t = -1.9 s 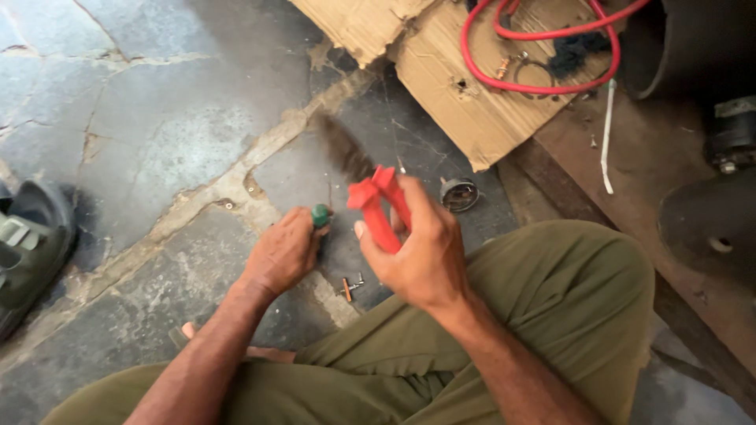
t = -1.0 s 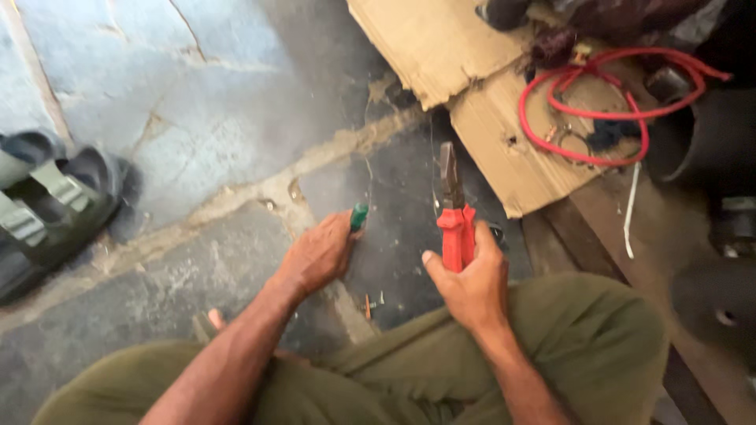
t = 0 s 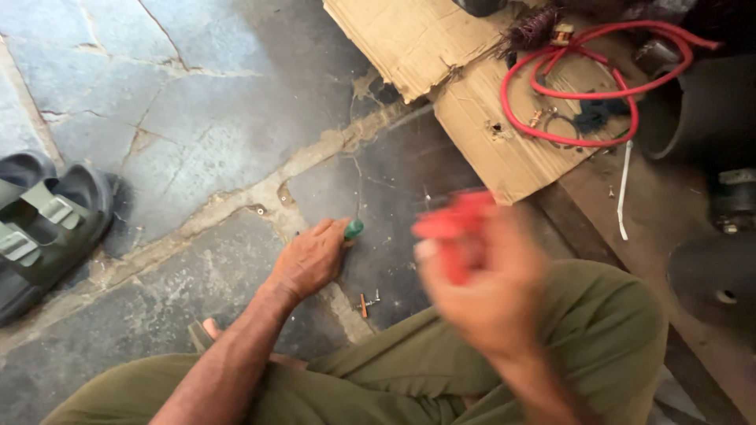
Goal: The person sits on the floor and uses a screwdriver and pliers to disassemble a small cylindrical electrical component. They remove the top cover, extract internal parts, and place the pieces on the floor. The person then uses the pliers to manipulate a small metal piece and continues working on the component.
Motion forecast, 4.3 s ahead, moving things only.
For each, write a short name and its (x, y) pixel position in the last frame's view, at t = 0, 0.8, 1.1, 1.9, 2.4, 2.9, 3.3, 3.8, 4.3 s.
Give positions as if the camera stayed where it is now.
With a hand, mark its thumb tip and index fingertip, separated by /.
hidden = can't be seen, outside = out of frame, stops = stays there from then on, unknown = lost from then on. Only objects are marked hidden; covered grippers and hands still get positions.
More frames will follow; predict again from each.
red-handled pliers: (455, 227) (444, 197) (431, 201) (379, 238) (444, 198) (373, 243) (585, 243) (563, 253) (436, 213)
green-handled screwdriver: (352, 230) (334, 216) (338, 225) (338, 231) (334, 225) (339, 236) (343, 227) (349, 233) (337, 217)
left hand: (342, 241)/(346, 222) (340, 232)/(341, 212) (342, 240)/(348, 220) (338, 238)/(339, 224) (340, 241)/(342, 214) (339, 247)/(336, 236) (340, 242)/(341, 222) (340, 246)/(343, 222) (337, 232)/(338, 211)
right hand: (421, 228)/(443, 196) (414, 245)/(431, 227) (404, 242)/(427, 216) (388, 269)/(406, 239) (416, 245)/(435, 226) (387, 272)/(401, 235) (497, 256)/(550, 226) (444, 239)/(502, 213) (412, 254)/(436, 222)

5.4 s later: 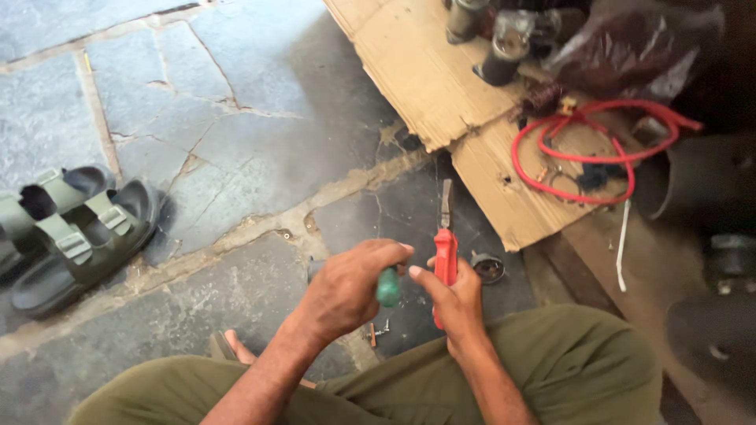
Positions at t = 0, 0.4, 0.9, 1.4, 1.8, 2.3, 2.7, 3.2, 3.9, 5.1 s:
red-handled pliers: (445, 242) (434, 263) (421, 211) (411, 201) (435, 317) (430, 281) (425, 268) (427, 244) (428, 243) (439, 249)
green-handled screwdriver: (387, 288) (379, 270) (364, 285) (348, 274) (351, 250) (344, 238) (355, 225) (367, 239) (359, 248) (357, 252)
left hand: (382, 277)/(402, 250) (387, 277)/(399, 244) (391, 302)/(388, 245) (376, 294)/(375, 259) (376, 283)/(374, 221) (366, 274)/(370, 217) (372, 259)/(373, 212) (366, 258)/(362, 249) (358, 267)/(348, 262) (351, 268)/(342, 262)
right hand: (414, 272)/(430, 265) (415, 271)/(422, 268) (422, 264)/(418, 268) (415, 262)/(413, 274) (420, 264)/(418, 277) (400, 275)/(406, 276) (399, 281)/(412, 270) (402, 276)/(422, 268) (404, 277)/(422, 267) (398, 272)/(428, 245)

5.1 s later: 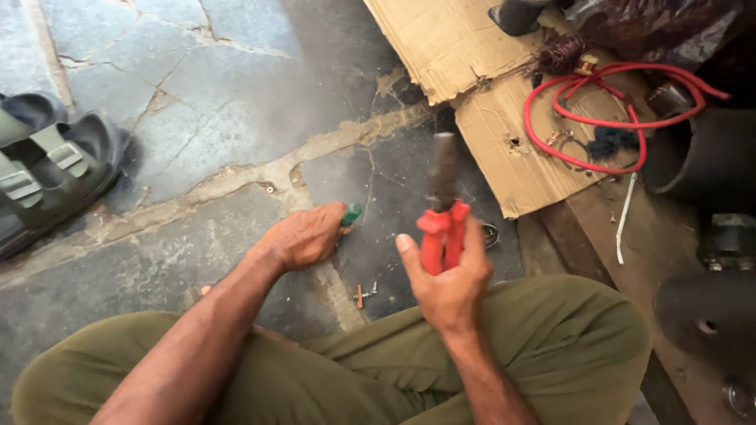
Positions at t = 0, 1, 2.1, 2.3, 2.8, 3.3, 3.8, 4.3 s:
red-handled pliers: (443, 216) (404, 214) (467, 233) (645, 341) (448, 206) (438, 203) (546, 241) (421, 210)
green-handled screwdriver: (351, 215) (351, 209) (345, 223) (342, 228) (329, 208) (338, 220) (345, 217) (340, 213)
right hand: (398, 239)/(432, 211) (388, 258)/(413, 237) (411, 257)/(461, 198) (411, 258)/(449, 205) (414, 242)/(430, 241) (406, 241)/(428, 237) (469, 230)/(519, 202) (400, 256)/(424, 242)

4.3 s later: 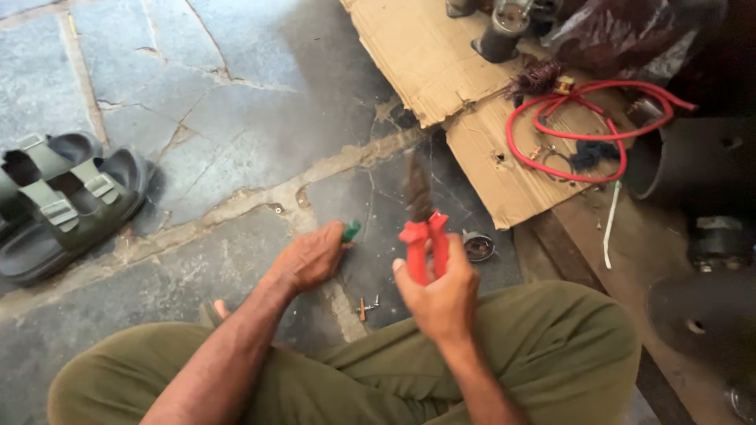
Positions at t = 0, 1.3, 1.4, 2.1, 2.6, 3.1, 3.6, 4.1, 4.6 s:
red-handled pliers: (422, 224) (444, 211) (443, 211) (440, 216) (457, 223) (458, 226) (385, 246) (387, 245) (443, 215)
green-handled screwdriver: (350, 231) (442, 273) (445, 274) (441, 264) (372, 207) (362, 224) (360, 228) (358, 231) (345, 218)
left hand: (348, 248)/(338, 242) (424, 307)/(410, 285) (424, 310)/(412, 287) (415, 295)/(404, 275) (370, 227)/(362, 219) (365, 239)/(354, 234) (356, 242)/(347, 235) (353, 244)/(344, 238) (353, 234)/(345, 229)
right hand: (403, 267)/(426, 254) (429, 242)/(427, 246) (425, 241)/(426, 249) (435, 240)/(427, 248) (428, 246)/(449, 259) (431, 251)/(443, 261) (394, 280)/(412, 236) (396, 285)/(415, 262) (423, 259)/(447, 243)

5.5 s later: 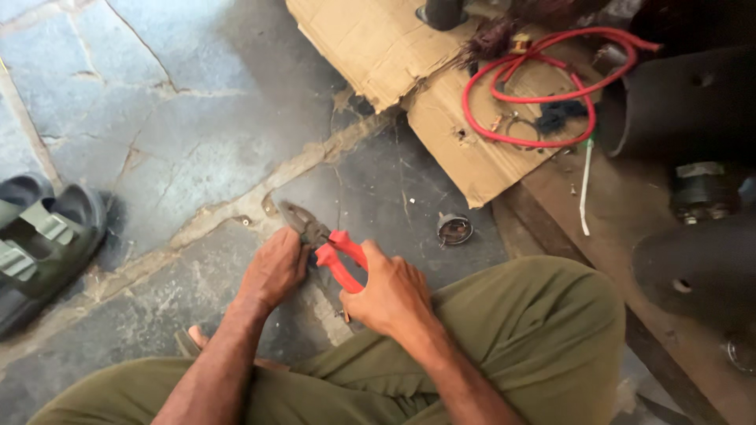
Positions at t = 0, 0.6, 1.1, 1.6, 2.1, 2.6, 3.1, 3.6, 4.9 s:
red-handled pliers: (327, 243) (321, 245) (378, 205) (333, 240) (327, 232) (382, 201) (373, 225) (519, 279) (370, 213)
green-handled screwdriver: hidden hidden (305, 230) (307, 235) (299, 237) (296, 226) (303, 230) (309, 225) (279, 207)
left hand: (311, 245)/(301, 240) (306, 244)/(302, 236) (313, 241)/(300, 238) (314, 244)/(302, 238) (305, 242)/(297, 238) (306, 238)/(297, 233) (310, 242)/(299, 240) (308, 241)/(304, 235) (289, 226)/(283, 223)
right hand: (347, 278)/(362, 244) (350, 283)/(363, 248) (371, 255)/(396, 229) (354, 283)/(370, 238) (347, 276)/(369, 249) (370, 255)/(396, 240) (360, 267)/(385, 234) (390, 264)/(420, 236) (361, 264)/(385, 243)

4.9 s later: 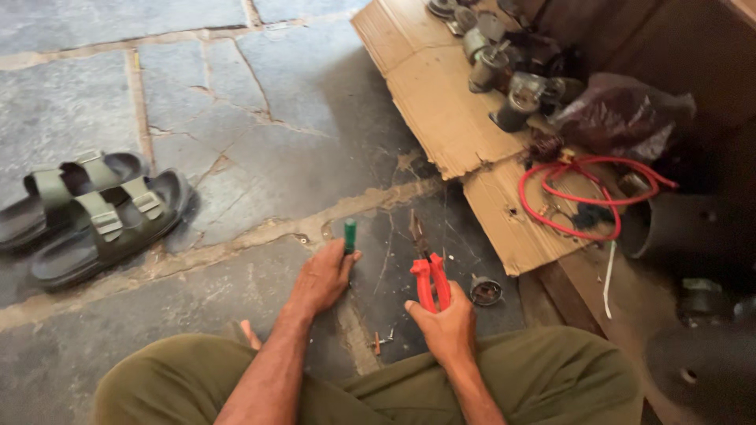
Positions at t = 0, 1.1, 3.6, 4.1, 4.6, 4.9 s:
red-handled pliers: (426, 263) (432, 251) hidden (416, 273) (442, 262) (454, 261)
green-handled screwdriver: (350, 237) (358, 261) (386, 240) (353, 235) (351, 236) (362, 249)
left hand: (354, 255)/(347, 252) (366, 273)/(357, 267) (392, 254)/(372, 248) (359, 253)/(348, 254) (361, 255)/(350, 256) (372, 263)/(363, 259)
right hand: (409, 304)/(432, 293) (420, 289)/(443, 279) unknown

